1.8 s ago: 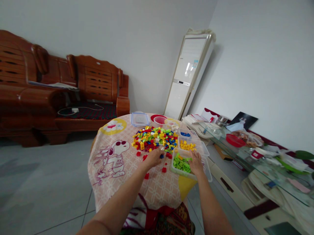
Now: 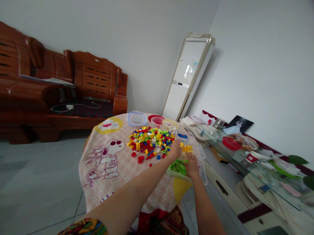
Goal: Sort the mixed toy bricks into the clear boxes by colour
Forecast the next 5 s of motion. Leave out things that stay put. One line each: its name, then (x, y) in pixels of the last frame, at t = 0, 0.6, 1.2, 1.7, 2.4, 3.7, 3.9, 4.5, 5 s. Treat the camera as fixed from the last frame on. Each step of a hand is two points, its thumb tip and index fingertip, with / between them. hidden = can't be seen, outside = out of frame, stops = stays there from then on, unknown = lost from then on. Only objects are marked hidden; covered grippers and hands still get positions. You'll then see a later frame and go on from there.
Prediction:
left hand: (180, 148)/(182, 142) (148, 150)/(150, 150) (156, 149)/(156, 151) (177, 146)/(181, 141) (156, 155)/(157, 153) (143, 141)/(143, 134) (134, 142)/(133, 140) (149, 147)/(150, 147) (143, 143)/(146, 145)

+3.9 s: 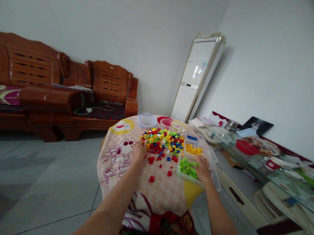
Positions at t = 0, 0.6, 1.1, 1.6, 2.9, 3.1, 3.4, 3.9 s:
left hand: (145, 142)/(143, 140) (159, 148)/(160, 147) (154, 144)/(156, 146) (154, 142)/(156, 143) (153, 149)/(157, 145) (152, 148)/(155, 145) (158, 146)/(159, 142) (188, 147)/(190, 138)

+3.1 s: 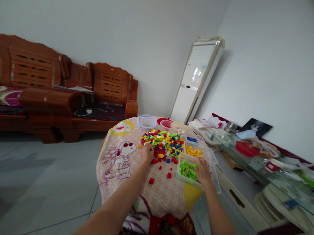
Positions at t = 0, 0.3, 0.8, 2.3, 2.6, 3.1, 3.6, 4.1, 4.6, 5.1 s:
left hand: (152, 150)/(155, 147) (158, 148)/(159, 144) (187, 149)/(190, 139) (146, 148)/(147, 148) (164, 150)/(166, 149) (177, 149)/(181, 142) (149, 149)/(151, 148) (152, 159)/(155, 158) (148, 151)/(149, 151) (156, 148)/(157, 147)

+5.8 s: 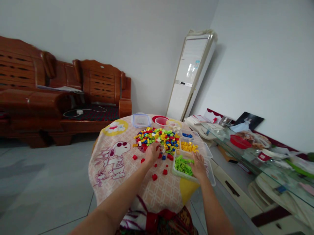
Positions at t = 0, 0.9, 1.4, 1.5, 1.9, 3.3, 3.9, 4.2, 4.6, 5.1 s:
left hand: (158, 148)/(161, 145) (159, 154)/(159, 153) (161, 152)/(161, 151) (165, 151)/(166, 151) (183, 145)/(182, 140) (149, 142)/(150, 140) (176, 156)/(180, 153) (151, 146)/(154, 143) (149, 148)/(151, 147) (149, 148)/(151, 147)

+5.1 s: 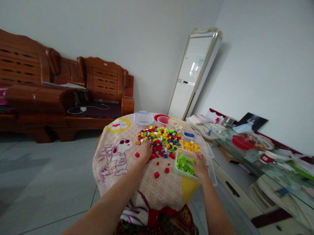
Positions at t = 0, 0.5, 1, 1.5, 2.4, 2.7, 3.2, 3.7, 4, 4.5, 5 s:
left hand: (151, 146)/(153, 145) (152, 146)/(153, 145) (152, 146)/(153, 145) (157, 143)/(159, 142) (164, 149)/(166, 151) (164, 148)/(167, 148) (170, 151)/(173, 151) (170, 151)/(172, 149) (179, 152)/(182, 150) (177, 151)/(180, 148) (168, 152)/(171, 153)

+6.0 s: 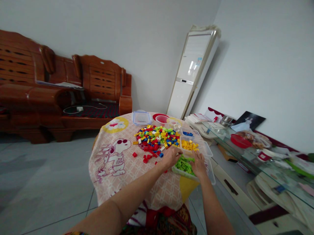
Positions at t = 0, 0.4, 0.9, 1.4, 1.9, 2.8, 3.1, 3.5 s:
left hand: (180, 156)/(182, 154) (170, 148)/(174, 145) (172, 151)/(174, 148) (182, 152)/(185, 149) (177, 155)/(180, 150) (179, 156)/(174, 153) stops

